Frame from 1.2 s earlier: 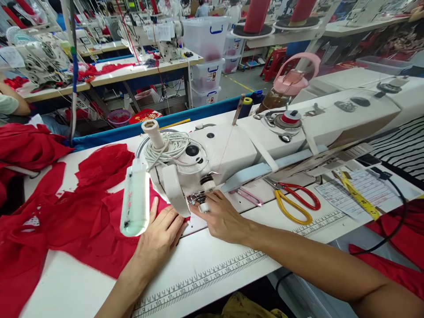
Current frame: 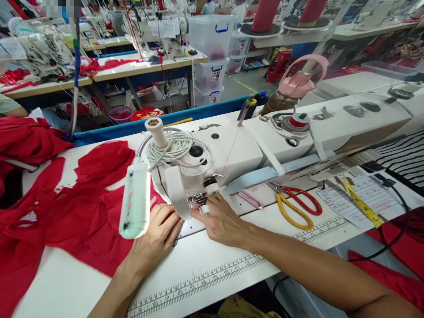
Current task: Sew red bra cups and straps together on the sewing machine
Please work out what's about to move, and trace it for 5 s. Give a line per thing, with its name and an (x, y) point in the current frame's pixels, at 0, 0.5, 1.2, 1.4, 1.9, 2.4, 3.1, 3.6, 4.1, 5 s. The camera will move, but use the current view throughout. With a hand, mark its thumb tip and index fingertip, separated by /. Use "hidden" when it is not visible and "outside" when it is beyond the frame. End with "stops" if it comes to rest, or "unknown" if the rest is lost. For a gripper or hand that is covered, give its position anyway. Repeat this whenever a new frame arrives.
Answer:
red bra piece with joined cups: (113, 230) (112, 229) (113, 230) (111, 234) (111, 238) (109, 287) (204, 249) (203, 235) (201, 239) (198, 227)
left hand: (180, 218)/(186, 211) (179, 218)/(186, 210) (172, 221)/(177, 210) (167, 230)/(171, 219) (167, 235)/(168, 235) (158, 282)/(164, 281) (136, 264)/(138, 249) (203, 278)/(209, 256) (228, 305)/(223, 267) (197, 251)/(192, 224)
right hand: (208, 213)/(195, 215) (209, 215)/(194, 214) (208, 210)/(193, 212) (209, 210)/(192, 211) (206, 214)/(191, 219) (153, 302)/(157, 287) (245, 234)/(234, 222) (220, 247)/(211, 248) (210, 233)/(195, 226) (207, 252)/(198, 218)

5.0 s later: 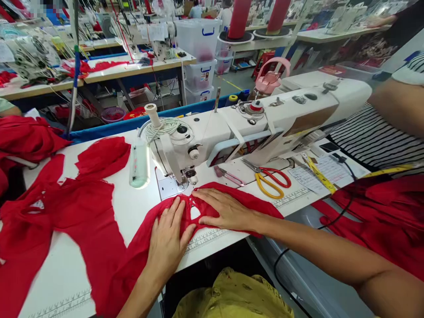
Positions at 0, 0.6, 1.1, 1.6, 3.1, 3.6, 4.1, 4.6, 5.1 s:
left hand: (190, 220)/(186, 200) (187, 230)/(190, 211) (187, 230)/(189, 210) (186, 230)/(190, 211) (183, 231)/(182, 210) (186, 233)/(182, 211) (186, 232)/(181, 208) (186, 227)/(186, 211) (185, 227)/(180, 203)
right hand: (199, 220)/(190, 194) (201, 229)/(190, 198) (201, 230)/(190, 199) (201, 230)/(191, 205) (202, 220)/(189, 211) (202, 221)/(188, 212) (202, 221)/(189, 213) (201, 210)/(187, 202) (199, 229)/(189, 197)

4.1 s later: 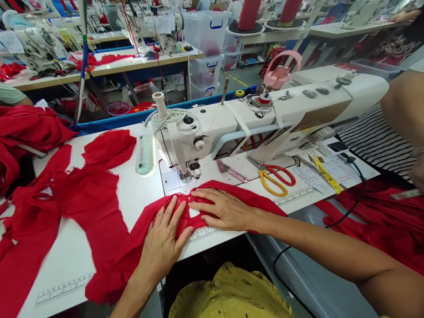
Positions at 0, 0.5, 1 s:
right hand: (204, 214)/(191, 206) (204, 203)/(190, 195) (201, 222)/(192, 190)

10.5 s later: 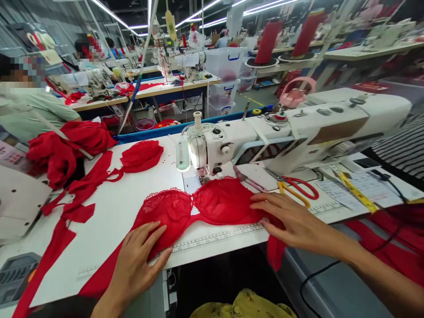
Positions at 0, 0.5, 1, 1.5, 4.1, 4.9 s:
red lace-trimmed bra piece: (195, 201) (201, 202) (207, 198) (205, 195) (209, 204) (204, 203)
left hand: (163, 241)/(165, 224) (194, 217)/(194, 199) (204, 218)/(206, 200) (202, 221)/(202, 196) unknown
right hand: (262, 213)/(251, 209) (210, 211)/(201, 203) (212, 217)/(206, 201) (214, 224)/(207, 199) (200, 216)/(199, 210) (208, 211)/(199, 202)

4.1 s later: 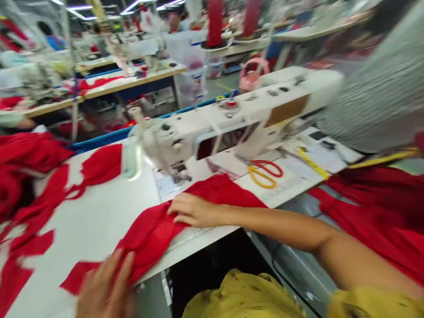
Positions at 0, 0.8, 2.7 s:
right hand: (170, 221)/(169, 216) (179, 214)/(168, 207) unknown

